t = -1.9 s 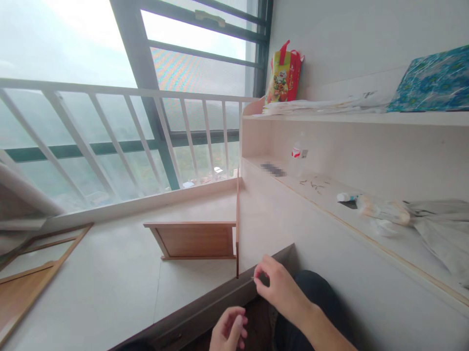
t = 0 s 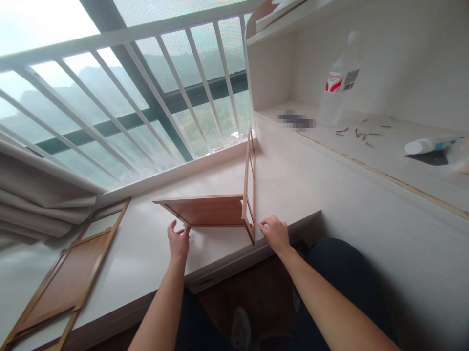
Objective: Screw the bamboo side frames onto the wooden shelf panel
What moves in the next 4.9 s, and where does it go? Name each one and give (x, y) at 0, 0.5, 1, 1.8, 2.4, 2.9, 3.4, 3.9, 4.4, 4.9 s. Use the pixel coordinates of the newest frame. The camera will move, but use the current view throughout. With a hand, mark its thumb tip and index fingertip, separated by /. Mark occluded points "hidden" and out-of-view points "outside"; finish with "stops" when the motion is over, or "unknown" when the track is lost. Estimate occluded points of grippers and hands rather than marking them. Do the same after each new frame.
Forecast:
wooden shelf panel: (204, 211) (205, 210) (206, 210) (203, 227) (202, 228) (202, 228) (202, 236) stops
bamboo side frame: (249, 188) (249, 188) (251, 188) (253, 199) (252, 200) (252, 197) (254, 199) (254, 197) stops
small metal screw: (257, 224) (254, 224) (256, 225) (258, 240) (258, 242) (258, 240) (261, 248) stops
left hand: (189, 224)/(176, 220) (195, 221)/(188, 216) (196, 223)/(189, 219) (192, 238)/(185, 234) (249, 265)/(254, 268) (250, 249)/(252, 247) (256, 260)/(254, 254) (254, 253)/(253, 247) stops
right hand: (261, 223)/(261, 227) (258, 224)/(258, 227) (259, 225)/(258, 227) (262, 240)/(259, 242) (261, 242)/(259, 245) (260, 242)/(258, 245) (263, 249)/(262, 254) (264, 251)/(262, 253) stops

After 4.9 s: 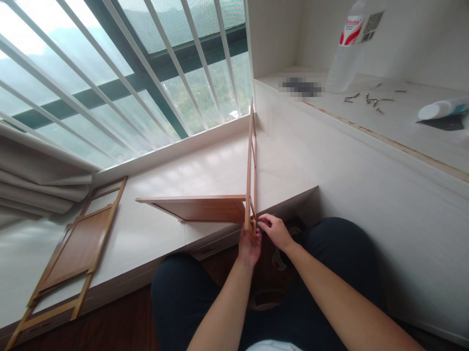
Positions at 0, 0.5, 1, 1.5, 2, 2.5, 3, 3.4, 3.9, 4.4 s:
metal hex key: hidden hidden hidden hidden (267, 247) (269, 226) (265, 219) stops
left hand: (252, 225)/(248, 220) (251, 224)/(249, 221) (274, 250)/(272, 251) (273, 253)/(272, 256) (266, 250)/(267, 253) (267, 247)/(265, 241) (253, 228)/(254, 224) (256, 223)/(254, 220) stops
right hand: (259, 222)/(257, 222) (269, 222)/(264, 220) (269, 234)/(268, 228) (267, 241)/(265, 233) (267, 242)/(263, 242) (275, 224)/(270, 224) (271, 217)/(267, 218) (271, 218)/(267, 219) (270, 218)/(267, 218) (268, 217)/(268, 222)

